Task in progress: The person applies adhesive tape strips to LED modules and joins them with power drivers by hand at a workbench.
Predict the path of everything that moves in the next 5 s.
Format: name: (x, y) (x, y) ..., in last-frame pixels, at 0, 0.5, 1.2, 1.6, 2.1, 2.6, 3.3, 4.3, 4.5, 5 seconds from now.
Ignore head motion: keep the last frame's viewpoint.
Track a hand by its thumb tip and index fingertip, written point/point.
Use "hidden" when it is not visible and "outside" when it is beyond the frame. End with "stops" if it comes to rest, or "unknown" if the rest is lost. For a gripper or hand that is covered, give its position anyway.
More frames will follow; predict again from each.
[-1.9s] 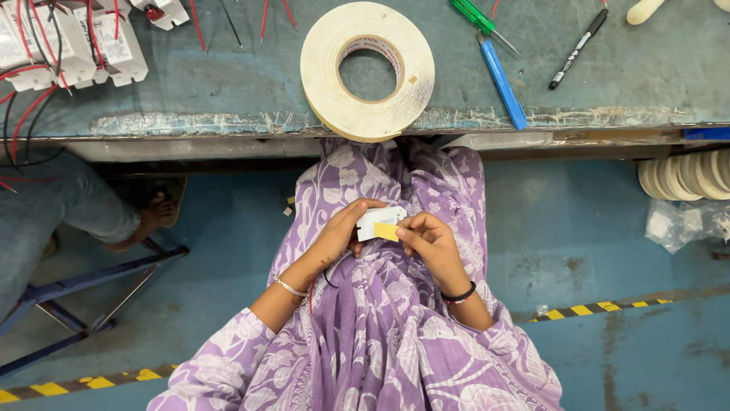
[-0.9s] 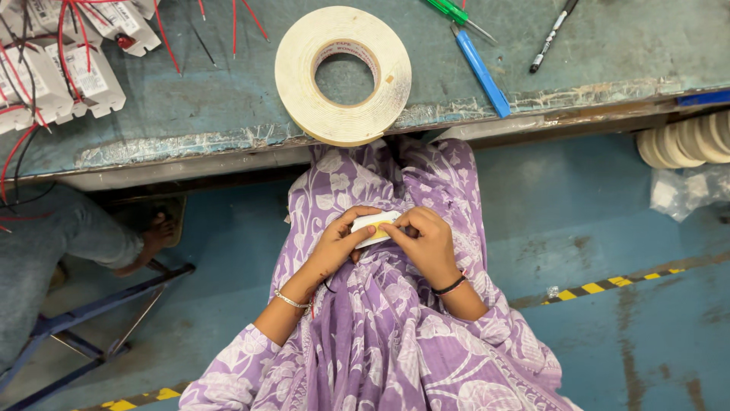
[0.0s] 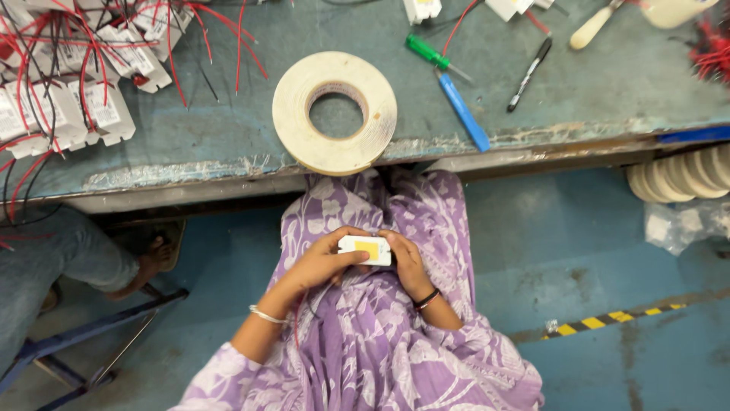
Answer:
white LED driver with wires: (365, 250) outside outside stops
yellow tape strip: (366, 249) outside outside stops
yellow tape strip: hidden hidden hidden (368, 164) (362, 176) stops
left hand: (367, 253)/(370, 235) (469, 24)/outside (343, 171)/(340, 122) (346, 170)/(340, 127) (348, 177)/(342, 128) (349, 175)/(341, 131) stops
right hand: (392, 237)/(378, 234) (402, 218)/(387, 218) (388, 196)/(391, 178) (366, 195)/(373, 181) (377, 188)/(392, 194) (376, 193)/(391, 196) (371, 194)/(388, 202) (367, 182)/(365, 177) (367, 180)/(361, 180) (373, 181)/(367, 182)

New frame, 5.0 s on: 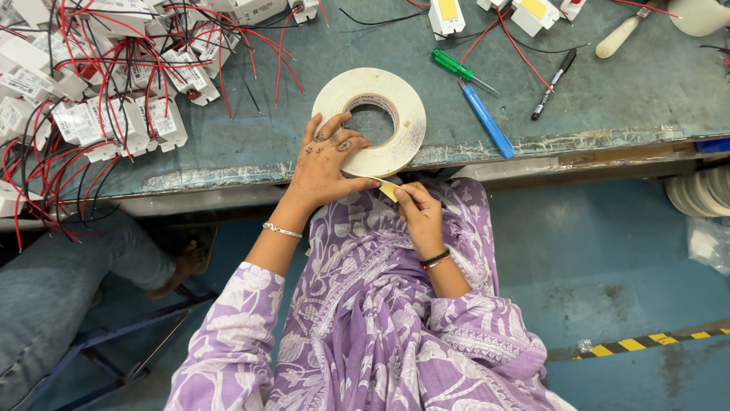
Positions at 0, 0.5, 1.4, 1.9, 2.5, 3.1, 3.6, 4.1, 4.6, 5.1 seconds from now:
white LED driver with wires: (303, 8) (303, 8) (303, 8) (303, 8) (303, 8) (326, 18) (341, 24) (323, 64) (347, 209) (397, 264)
yellow tape strip: (389, 191) (394, 182) (385, 190) (480, 217) (405, 228) (411, 221) (411, 221) (410, 225) (431, 214) (413, 268)
white LED driver with wires: hidden hidden hidden hidden hidden hidden hidden (275, 107) (266, 119) (266, 119)
left hand: (377, 187)/(367, 148) (377, 189)/(367, 148) (378, 184)/(366, 148) (372, 184)/(358, 149) (385, 149)/(372, 98) outside (351, 42)/(339, 3) (329, 83)/(320, 32) (297, 189)/(347, 168) (380, 250)/(401, 247)
right hand: (398, 192)/(392, 193) (456, 180)/(459, 181) (386, 192)/(410, 208) (491, 216)/(501, 223) (441, 234)/(437, 234) (441, 228)/(432, 225) (441, 224)/(432, 220) (441, 219)/(431, 216) (460, 220)/(458, 211) (423, 274)/(421, 263)

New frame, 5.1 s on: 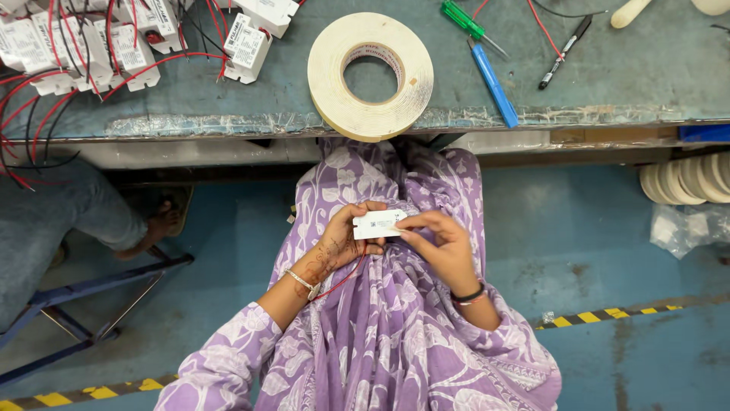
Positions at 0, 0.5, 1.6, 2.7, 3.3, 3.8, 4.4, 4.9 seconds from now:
roll of double-sided tape: (371, 76) (371, 76) (371, 76) (371, 76) (371, 76) (365, 81) (385, 168) (367, 213)
white LED driver with wires: (380, 224) (377, 228) (377, 223) (433, 118) outside stops
yellow tape strip: (398, 226) (384, 230) (377, 232) (434, 123) outside outside outside hidden
left hand: (362, 209)/(385, 208) (369, 214)/(388, 213) (379, 221)/(384, 214) (368, 218)/(383, 186) (353, 165)/(353, 132) (375, 151)/(365, 106) (399, 212)/(387, 170) (363, 230)/(339, 202)
right hand: (406, 235)/(405, 224) (393, 227)/(389, 221) (388, 226)/(397, 202) (445, 133)/(453, 104) (411, 159)/(422, 138) (379, 181)/(390, 152) (404, 234)/(424, 173) (405, 235)/(376, 215)

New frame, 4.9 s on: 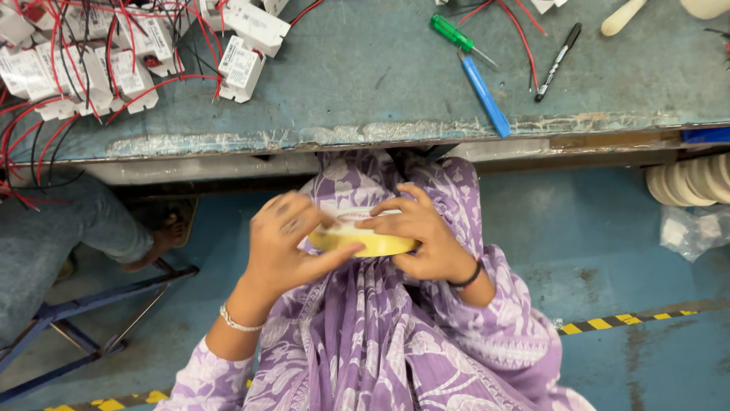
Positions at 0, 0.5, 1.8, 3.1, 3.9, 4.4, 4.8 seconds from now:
roll of double-sided tape: (362, 234) (359, 218) (330, 201) (324, 213) (338, 216) (276, 172) (321, 216)
blue utility knife: (485, 95) (470, 90) hidden (454, 266) (458, 265) (486, 276) (435, 263)
left hand: (357, 251)/(333, 223) (376, 250)/(368, 221) (377, 259)/(352, 210) (372, 254)/(354, 217) (377, 270)/(355, 222) (316, 249)/(288, 183) (340, 262)/(331, 236)
right hand: (399, 254)/(370, 235) (465, 118)/(469, 108) (396, 251)/(395, 241) (388, 252)/(390, 245) (398, 256)/(392, 245) (435, 238)/(436, 231) (420, 247)/(422, 244)

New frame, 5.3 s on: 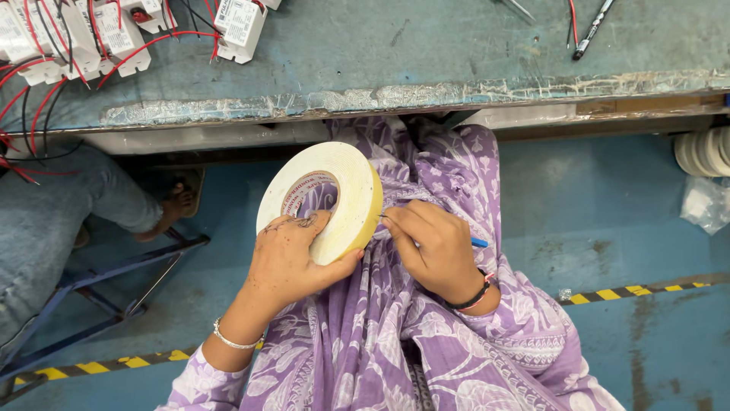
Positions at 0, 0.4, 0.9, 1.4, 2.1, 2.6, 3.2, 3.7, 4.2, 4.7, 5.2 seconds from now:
roll of double-sided tape: (319, 205) (318, 208) (317, 198) (326, 156) (335, 206) (333, 214) (198, 151) (336, 194) (332, 224) (327, 230) (332, 232)
blue utility knife: (456, 236) (459, 238) (463, 236) (465, 224) (472, 245) (481, 252) (511, 278) (456, 252) (477, 250) (473, 240) (476, 222)
left hand: (357, 257)/(329, 216) (359, 261)/(326, 223) (352, 247)/(326, 219) (325, 228)/(321, 162) (369, 262)/(347, 206) (374, 267)/(351, 216) (209, 217)/(228, 183) (349, 252)/(335, 193) (360, 279)/(345, 224) (364, 284)/(344, 229) (362, 278)/(347, 228)
right hand: (388, 223)/(390, 216) (385, 225)/(385, 215) (393, 225)/(387, 217) (445, 208)/(444, 205) (403, 218)/(402, 214) (403, 226)/(400, 220) (435, 242)/(432, 239) (437, 232)/(437, 232) (385, 249)/(403, 220) (388, 248)/(402, 222) (387, 241)/(402, 218)

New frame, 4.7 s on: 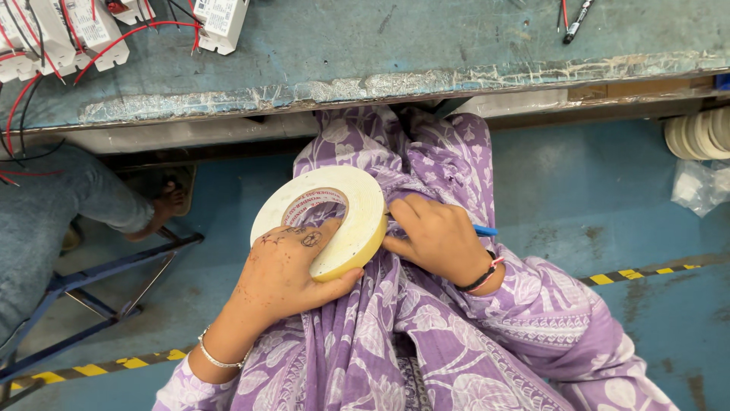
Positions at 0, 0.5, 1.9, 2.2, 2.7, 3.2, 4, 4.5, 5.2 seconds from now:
roll of double-sided tape: (319, 221) (324, 224) (326, 223) (326, 223) (335, 214) (342, 207) (338, 226) (334, 226) (358, 238)
blue utility knife: (468, 228) (470, 210) (473, 197) (470, 204) (471, 205) (497, 200) (484, 190) (477, 202) (494, 199)
left hand: (358, 276)/(337, 220) (356, 270)/(339, 219) (357, 284)/(336, 231) (358, 280)/(338, 229) (353, 268)/(337, 221) (332, 283)/(335, 218) (337, 290)/(339, 227) (336, 287)/(337, 224) (315, 310)/(347, 234)
right hand: (382, 239)/(396, 212) (381, 232)/(395, 209) (380, 221)/(399, 200) (383, 217)/(398, 200) (380, 207)/(408, 198) (386, 204)/(433, 190) (383, 220)/(413, 193) (381, 216)/(408, 196) (393, 212)/(426, 189)

